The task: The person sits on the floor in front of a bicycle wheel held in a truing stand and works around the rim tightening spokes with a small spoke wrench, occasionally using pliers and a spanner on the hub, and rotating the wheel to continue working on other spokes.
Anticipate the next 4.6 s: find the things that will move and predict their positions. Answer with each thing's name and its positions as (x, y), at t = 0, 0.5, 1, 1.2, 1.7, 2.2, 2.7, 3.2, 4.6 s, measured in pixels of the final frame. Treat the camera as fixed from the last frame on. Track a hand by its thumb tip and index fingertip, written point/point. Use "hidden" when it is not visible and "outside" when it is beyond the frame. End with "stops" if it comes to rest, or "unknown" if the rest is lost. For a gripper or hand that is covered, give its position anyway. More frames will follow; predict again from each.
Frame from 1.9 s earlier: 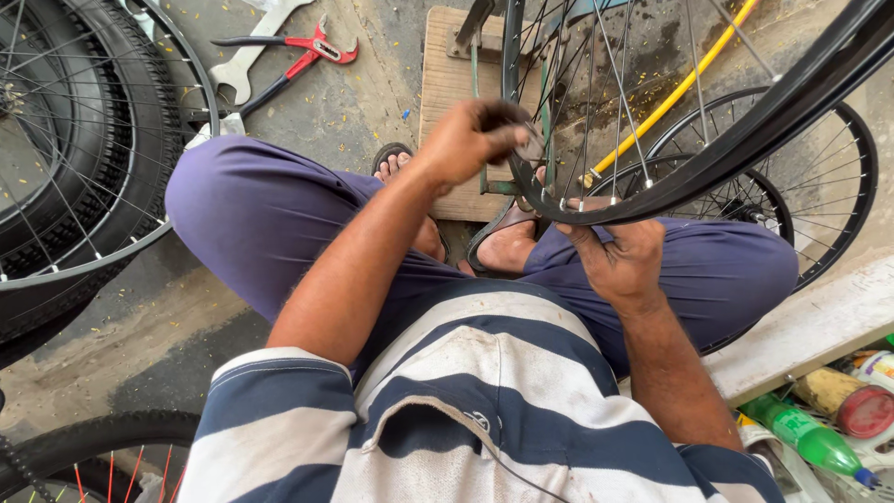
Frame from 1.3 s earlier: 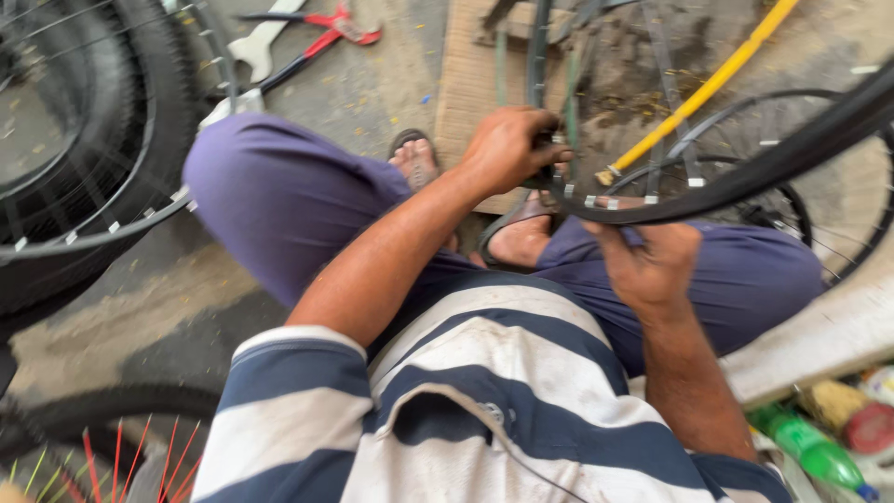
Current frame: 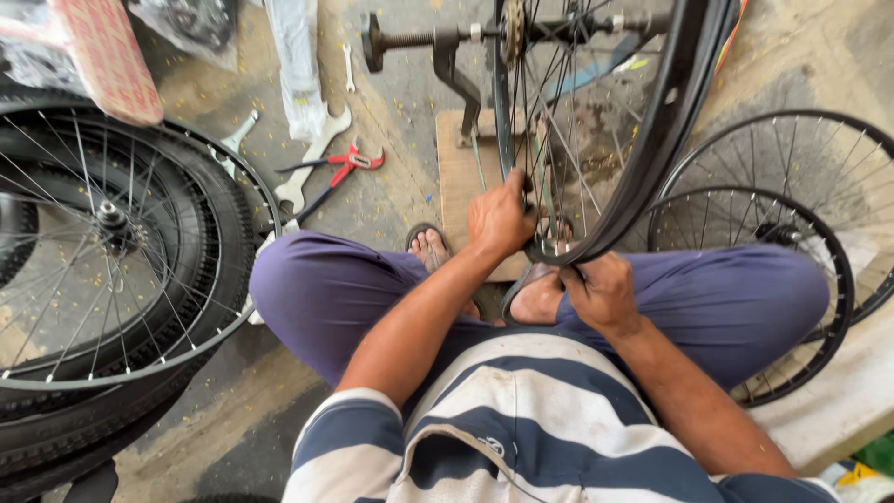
black spoked bicycle wheel with sprocket: (601, 98) (602, 80) (593, 74) (599, 78) (595, 87) (646, 143) (635, 152) (643, 152) (659, 121)
small round metal spoke wrench: (529, 204) (551, 235) (551, 231) (565, 227) (547, 226) (593, 170) (589, 179) (583, 229) (564, 180)
left hand: (546, 212)/(530, 191) (547, 241)/(563, 225) (555, 237)/(563, 209) (550, 230)/(571, 210) (535, 227)/(530, 197) (621, 265)/(610, 234) (557, 272)/(558, 243) (594, 277)/(589, 247) (546, 161)/(541, 145)
right hand: (555, 260)/(557, 250) (602, 243)/(611, 229) (594, 250)/(599, 236) (623, 213)/(625, 199) (550, 222)/(548, 193) (590, 187)/(601, 161) (585, 190)/(594, 162) (580, 212)/(577, 209) (569, 186)/(564, 175)

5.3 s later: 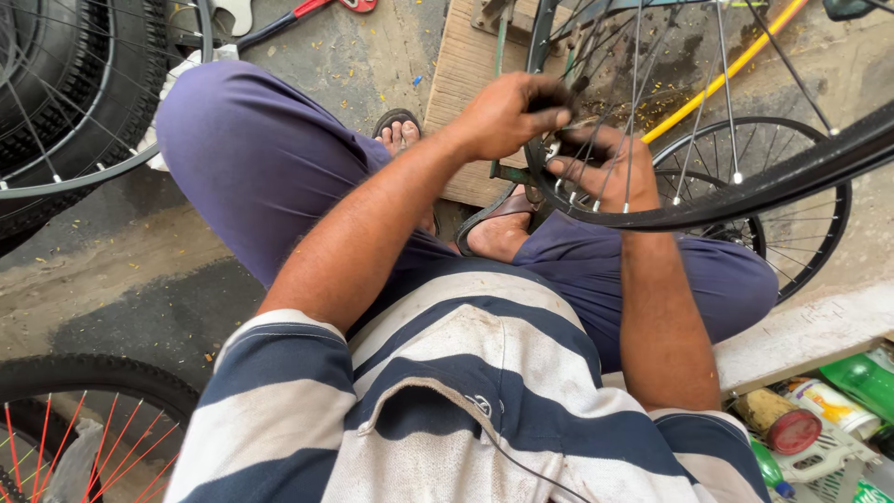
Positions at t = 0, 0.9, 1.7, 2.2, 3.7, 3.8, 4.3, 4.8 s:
black spoked bicycle wheel with sprocket: (698, 91) (725, 61) (734, 72) (712, 81) (705, 94) (706, 99) (733, 68) (723, 85)
small round metal spoke wrench: (550, 147) (558, 167) (587, 190) (559, 161) (552, 146) (552, 150) (563, 173) (556, 145)
left hand: (566, 125)/(573, 108) (562, 175)/(565, 144) (571, 193)/(604, 170) (557, 179)/(552, 145) (551, 158)/(563, 129) (551, 163)/(554, 130) (554, 182)/(577, 156) (568, 164)/(556, 131)
right hand: (556, 168)/(570, 140) (562, 209)/(573, 196) (593, 230)/(608, 211) (570, 163)/(570, 146) (562, 162)/(578, 136) (569, 175)/(585, 151) (567, 217)/(582, 202) (548, 201)/(562, 186)

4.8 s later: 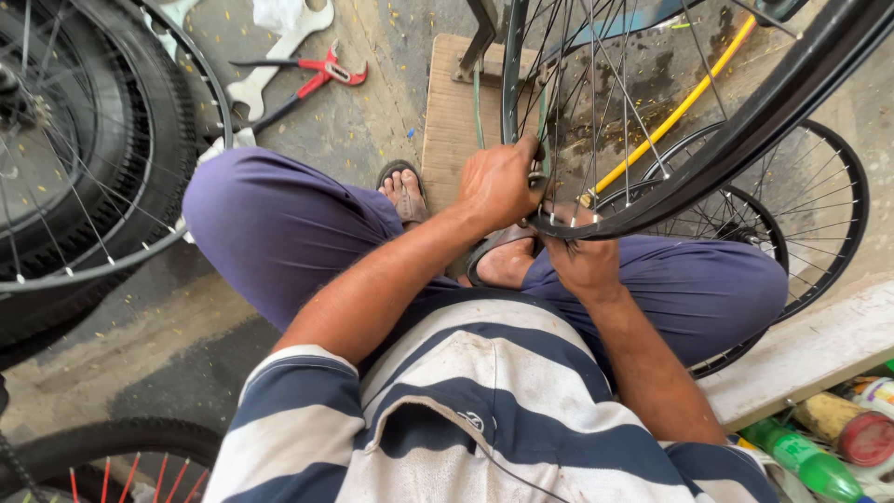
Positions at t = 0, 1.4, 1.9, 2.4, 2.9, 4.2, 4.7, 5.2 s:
black spoked bicycle wheel with sprocket: (670, 98) (664, 135) (627, 138) (636, 137) (642, 141) (671, 101) (672, 107) (679, 108)
small round metal spoke wrench: (538, 172) (583, 145) (584, 150) (578, 182) hidden (549, 165) (553, 176) (565, 171)
left hand: (552, 187)/(536, 159) (612, 248)/(610, 214) (531, 243)/(539, 215) (538, 242)/(547, 213) (550, 252)/(558, 225) (550, 151)/(549, 136) (561, 186)/(543, 146) (541, 137)/(540, 114)
right hand: (535, 222)/(545, 207) (579, 159)/(593, 146) (577, 160)/(589, 139) (574, 173)/(573, 165) (554, 189)/(551, 190) (547, 176)/(556, 155) (573, 190)/(578, 160) (572, 170)/(573, 154)

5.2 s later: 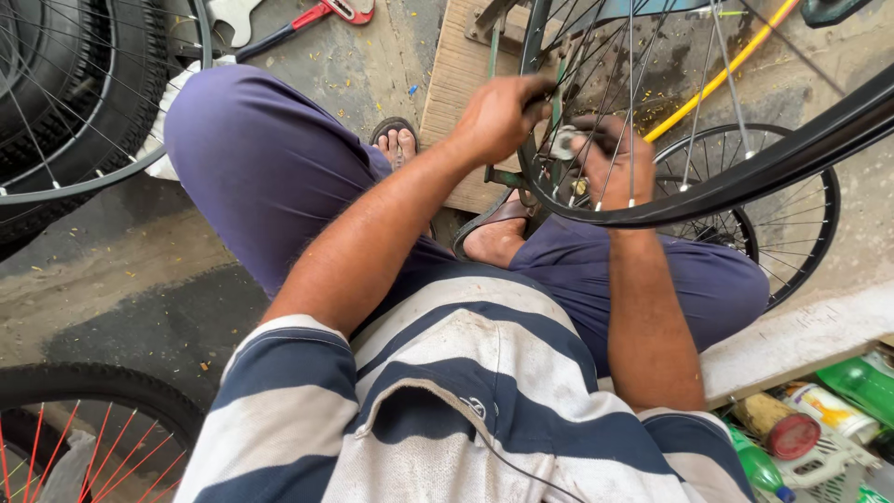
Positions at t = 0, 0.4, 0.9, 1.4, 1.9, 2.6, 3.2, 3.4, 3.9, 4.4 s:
black spoked bicycle wheel with sprocket: (691, 91) (692, 100) (691, 102) (697, 97) (691, 101) (689, 104) (725, 50) (701, 33) (695, 54) (695, 85)
small round metal spoke wrench: (564, 144) (555, 146) (550, 157) (545, 149) (559, 141) (549, 152) (562, 182) (544, 170) (534, 167) (532, 141)
left hand: (546, 104)/(548, 77) (555, 124)/(558, 106) (551, 179)/(567, 151) (552, 167)/(541, 133) (547, 116)/(548, 100) (557, 156)/(545, 117) (557, 182)/(586, 170) (547, 180)/(547, 163) (521, 168)/(528, 147) (525, 140)/(537, 123)
right hand: (572, 143)/(575, 126) (560, 158)/(562, 135) (572, 182)/(588, 157) (558, 159)/(559, 143) (566, 144)/(569, 121) (562, 174)/(580, 154) (573, 222)/(587, 206) (551, 213)/(557, 197) (538, 205)/(555, 181) (554, 217)/(565, 208)

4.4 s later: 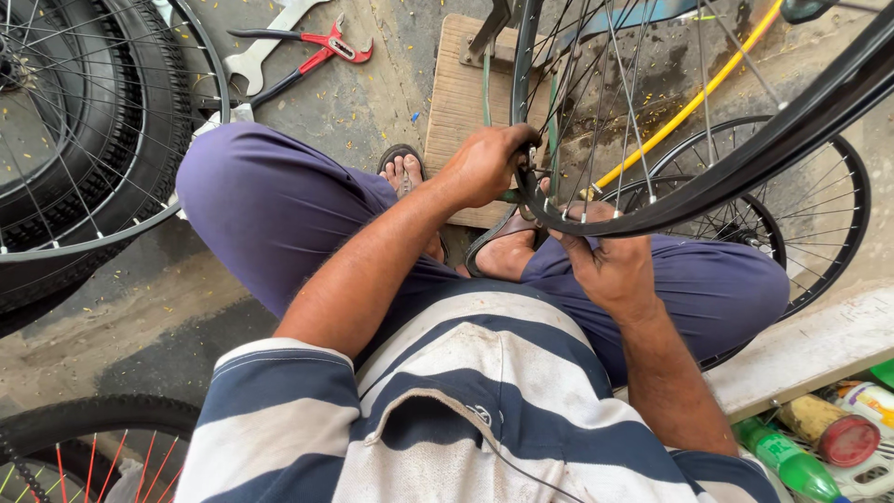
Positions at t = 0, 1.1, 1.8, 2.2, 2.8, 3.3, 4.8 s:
black spoked bicycle wheel with sprocket: (677, 91) (634, 82) (696, 116) (637, 124) (648, 134) (651, 135) (698, 84)
small round metal spoke wrench: (531, 155) (525, 156) hidden hidden hidden hidden (557, 155)
left hand: (524, 155)/(535, 138) (522, 148)/(520, 136) (641, 225)/(640, 184) (533, 233)/(537, 206) (539, 236)/(548, 208) (542, 236)/(554, 207) (563, 132)/(565, 115)
right hand: (554, 227)/(565, 218) (534, 175)/(545, 146) (557, 150)/(571, 120) (568, 181)/(563, 169) (560, 180)/(552, 175) (556, 181)/(550, 180) (563, 156)/(572, 138)

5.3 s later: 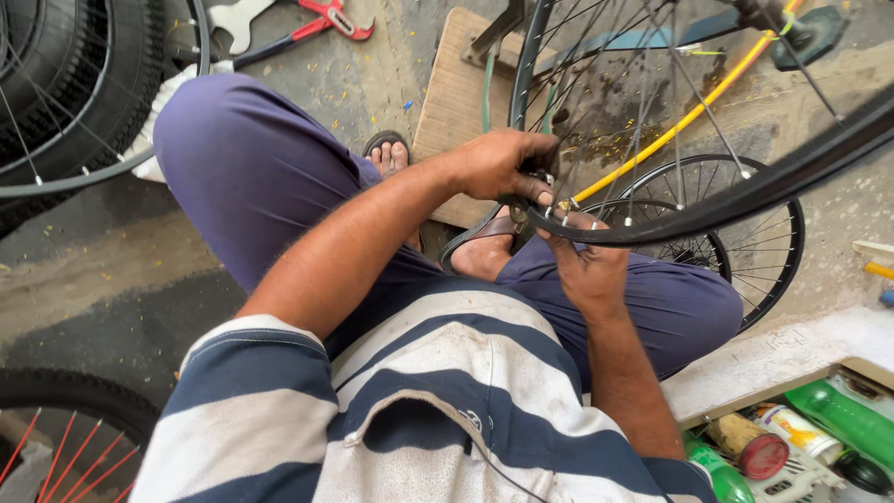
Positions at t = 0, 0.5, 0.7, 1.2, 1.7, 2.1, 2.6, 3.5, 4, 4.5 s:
black spoked bicycle wheel with sprocket: (684, 98) (679, 109) (691, 104) (683, 118) (674, 133) (671, 131) (667, 136) (725, 55) (692, 49) (689, 80)
small round metal spoke wrench: (545, 182) (538, 171) (545, 199) (532, 184) (531, 172) (536, 176) (538, 183) (535, 199) (526, 172) (537, 199)
left hand: (547, 206)/(545, 173) (548, 180)/(536, 148) (544, 205)/(560, 178) (532, 201)/(535, 175) (536, 188)/(536, 160) (539, 196)/(536, 160) (548, 192)/(532, 166) (546, 197)/(543, 166) (544, 185)/(529, 155) (541, 219)/(551, 193)
right hand: (542, 229)/(549, 215) (535, 219)/(542, 210) (554, 237)/(567, 223) (542, 239)/(559, 221) (539, 233)/(550, 217) (534, 231)/(549, 216) (534, 231)/(549, 215) (545, 237)/(551, 223) (528, 223)/(534, 211) (561, 252)/(563, 233)

